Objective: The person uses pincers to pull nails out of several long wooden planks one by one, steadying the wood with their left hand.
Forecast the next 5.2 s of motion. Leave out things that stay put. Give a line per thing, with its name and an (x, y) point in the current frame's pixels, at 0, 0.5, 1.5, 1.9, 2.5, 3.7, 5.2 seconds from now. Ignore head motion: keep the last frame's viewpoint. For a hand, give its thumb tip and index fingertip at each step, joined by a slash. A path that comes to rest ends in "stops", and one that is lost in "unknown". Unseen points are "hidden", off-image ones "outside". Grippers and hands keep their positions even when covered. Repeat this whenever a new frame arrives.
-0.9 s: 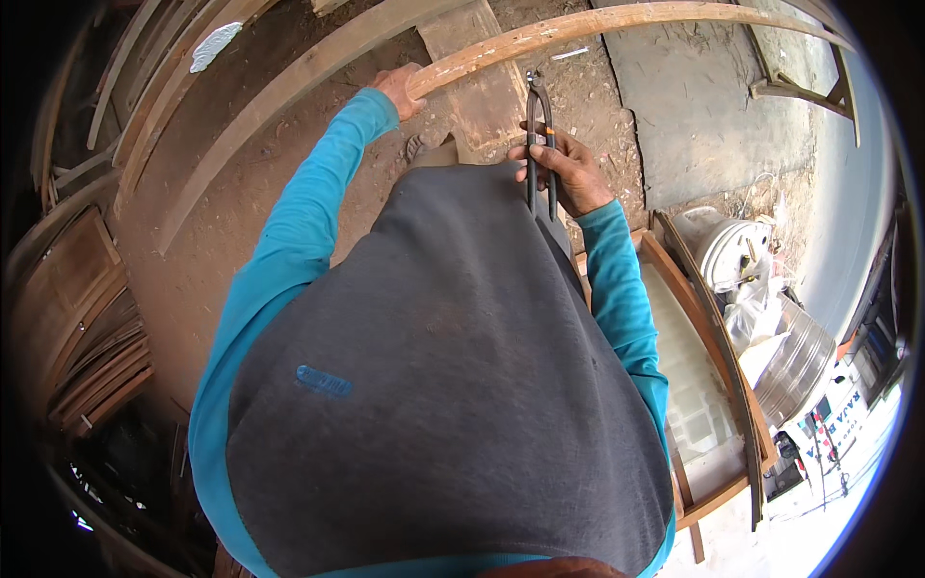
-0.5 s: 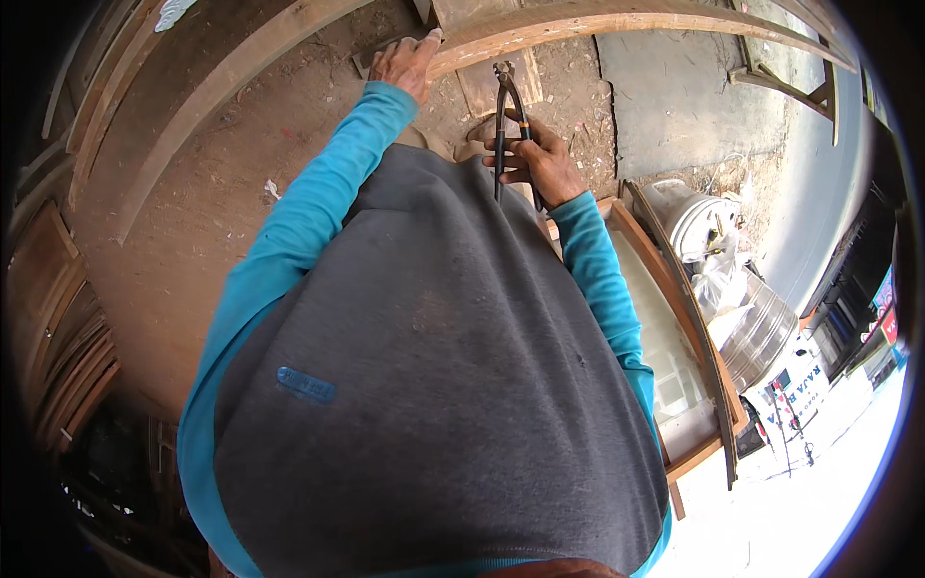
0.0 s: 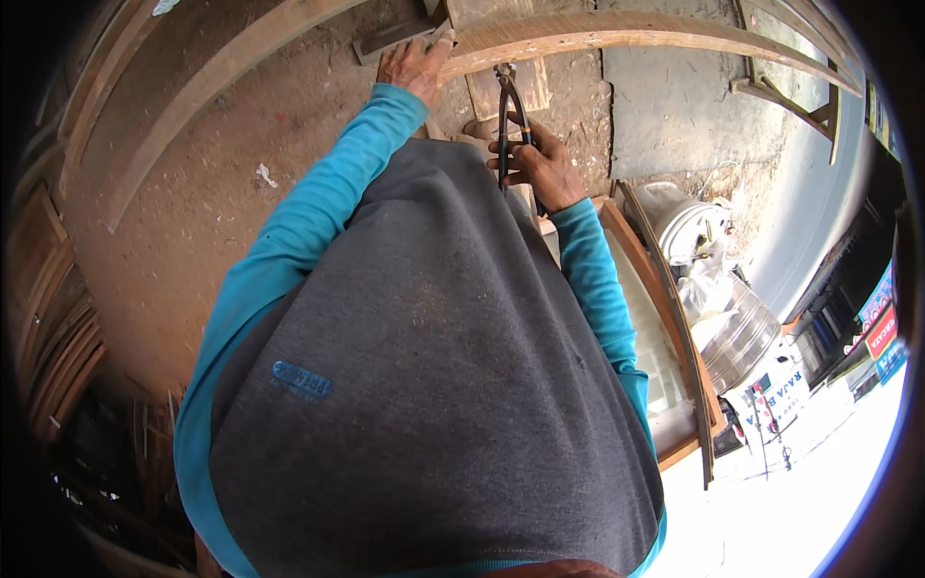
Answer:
metal pincers with black handles: (512, 127) (623, 81) (689, 76) (709, 43) (806, 65) (804, 71) (811, 72)
long reddish wooden plank with white flecks: (622, 30) (605, 23) outside (626, 16) (677, 15) (673, 43) (673, 43)
left hand: (426, 76)/(447, 33) (422, 77)/(445, 34) (449, 47)/(425, 14) (617, 3)/outside (753, 51)/(767, 26) unknown
right hand: (523, 147)/(509, 124) (643, 104)/(632, 84) (686, 116)/(690, 84) (714, 68)/(713, 69) (809, 68)/(799, 67) (802, 71)/(797, 78) (810, 77)/(805, 83)

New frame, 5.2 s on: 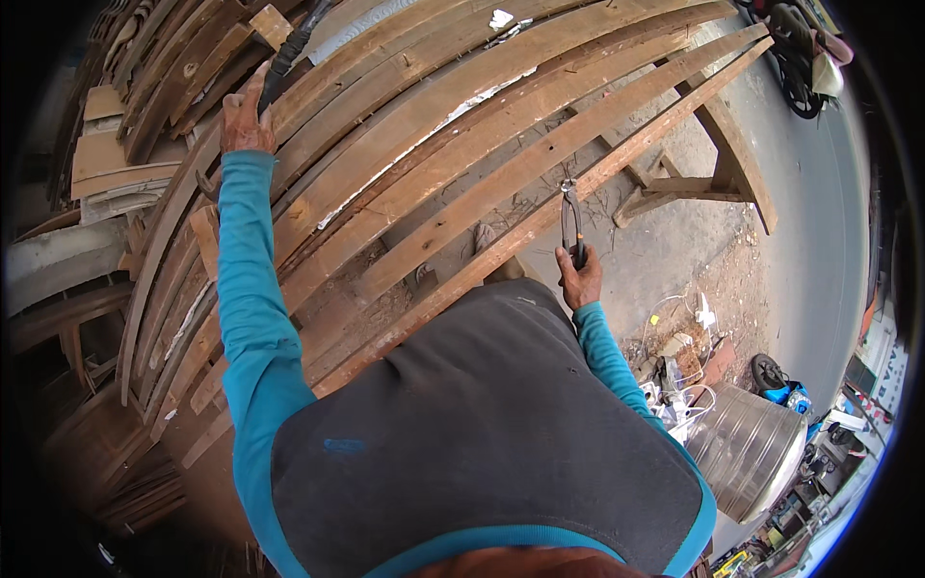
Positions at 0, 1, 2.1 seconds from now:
metal pincers with black handles: (572, 225) (610, 197) (578, 176)
long reddish wooden plank with white flecks: (517, 238) (441, 295) (419, 247)
claw hammer with black handle: (269, 92) (322, 132) (322, 132)
left hand: (265, 109)/(268, 73) (412, 340)/(400, 333) (236, 362)/(241, 345)
right hand: (558, 250)/(569, 257) (591, 196)/(586, 195) (572, 165)/(565, 159)

